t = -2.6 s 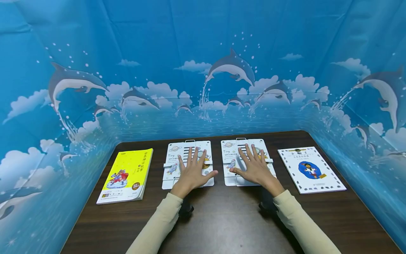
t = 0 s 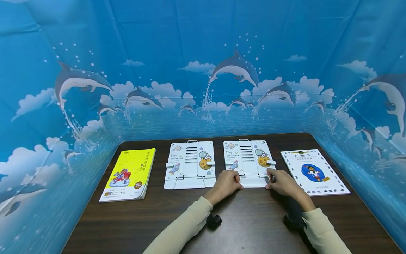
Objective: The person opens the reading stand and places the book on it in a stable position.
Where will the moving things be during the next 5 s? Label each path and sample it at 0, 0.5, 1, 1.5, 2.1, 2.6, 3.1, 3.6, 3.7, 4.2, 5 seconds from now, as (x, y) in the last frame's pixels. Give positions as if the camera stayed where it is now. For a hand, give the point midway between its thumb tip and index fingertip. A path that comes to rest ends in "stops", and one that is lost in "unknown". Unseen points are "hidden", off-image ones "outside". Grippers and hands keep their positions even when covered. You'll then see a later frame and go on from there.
white folding reading stand with space cartoons: (249, 162) (248, 163) (249, 163) (248, 163) (249, 161) (250, 155) (251, 152) (250, 153) (250, 154) (245, 156) (234, 161)
left hand: (236, 187) (235, 185) (224, 161) (223, 158) (223, 156) (222, 151) (223, 151) (222, 149) (222, 148) (221, 142) (217, 135)
right hand: (263, 184) (264, 186) (269, 159) (266, 157) (269, 155) (271, 152) (272, 149) (272, 154) (272, 157) (263, 168) (229, 178)

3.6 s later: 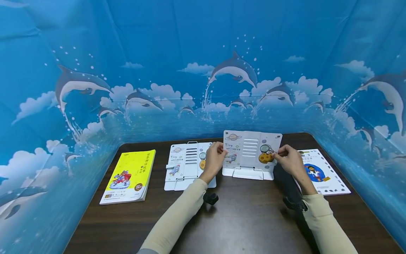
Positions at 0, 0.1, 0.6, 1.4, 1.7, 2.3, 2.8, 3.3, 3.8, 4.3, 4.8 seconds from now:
white folding reading stand with space cartoons: (250, 154) (250, 155) (245, 156) (234, 161) (234, 162) (235, 161) stops
left hand: (222, 150) (222, 148) (220, 143) (217, 136) (217, 137) (220, 152) (227, 160) (226, 157) stops
right hand: (272, 155) (272, 157) (263, 168) (229, 178) (230, 177) (228, 175) (228, 172) (255, 162) (275, 167) (275, 169) (274, 159)

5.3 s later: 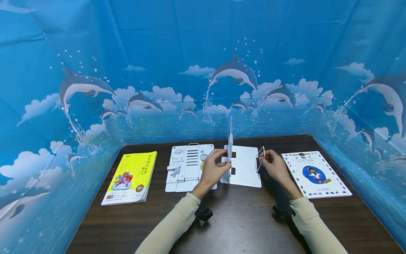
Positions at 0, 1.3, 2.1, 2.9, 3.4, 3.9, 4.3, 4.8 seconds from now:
white folding reading stand with space cartoons: (238, 162) (243, 153) (245, 153) (245, 153) (244, 156) (245, 156) (247, 157) (247, 160)
left hand: (225, 156) (240, 162) (244, 165) (235, 159) (228, 155) (217, 147) (217, 144) (222, 143)
right hand: (256, 157) (245, 167) (246, 166) (239, 163) (243, 162) (255, 160) (258, 159) (261, 161)

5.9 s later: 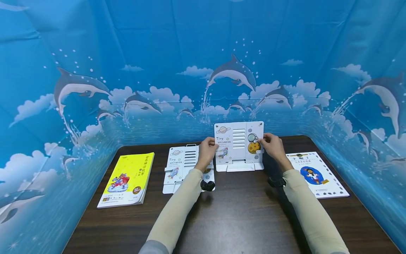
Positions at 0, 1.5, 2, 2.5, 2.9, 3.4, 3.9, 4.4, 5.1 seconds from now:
white book with blue circle on cover: (312, 174) (304, 178) (288, 180) (286, 181) (285, 179) (277, 162) (261, 140) (246, 127) (242, 131)
left hand: (213, 142) (257, 180) (258, 181) (260, 179) (262, 182) (253, 168) (238, 144) (225, 132) (221, 134)
right hand: (256, 137) (315, 180) (302, 184) (301, 184) (299, 183) (292, 163) (277, 140) (261, 125) (255, 129)

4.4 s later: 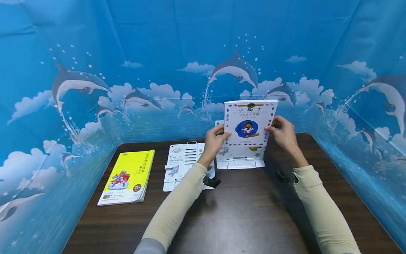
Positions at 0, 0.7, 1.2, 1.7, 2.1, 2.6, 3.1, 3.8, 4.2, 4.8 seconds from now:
white book with blue circle on cover: (248, 125) (244, 129) (241, 137) (240, 140) stops
left hand: (226, 130) (222, 133) (218, 138) (217, 140) (217, 139) (216, 139) (200, 146) (175, 174) (170, 185) (171, 188)
right hand: (263, 123) (256, 127) (255, 134) (256, 137) (256, 137) (256, 137) (244, 142) (201, 182) (199, 186) (201, 187)

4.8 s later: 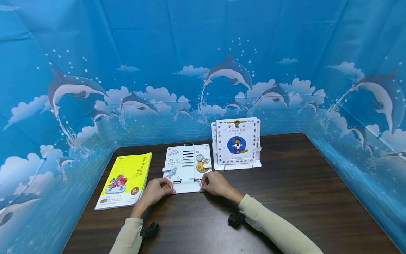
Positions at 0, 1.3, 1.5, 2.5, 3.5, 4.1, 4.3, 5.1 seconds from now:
white folding reading stand with space cartoons: (187, 168) (187, 168) (188, 168) (186, 165) (178, 163) (167, 167) stops
left hand: (168, 190) (157, 167) (157, 165) (159, 164) (151, 154) (147, 146) (150, 143) (154, 139)
right hand: (199, 188) (206, 168) (205, 170) (204, 165) (197, 163) (174, 173) (166, 177) (154, 180)

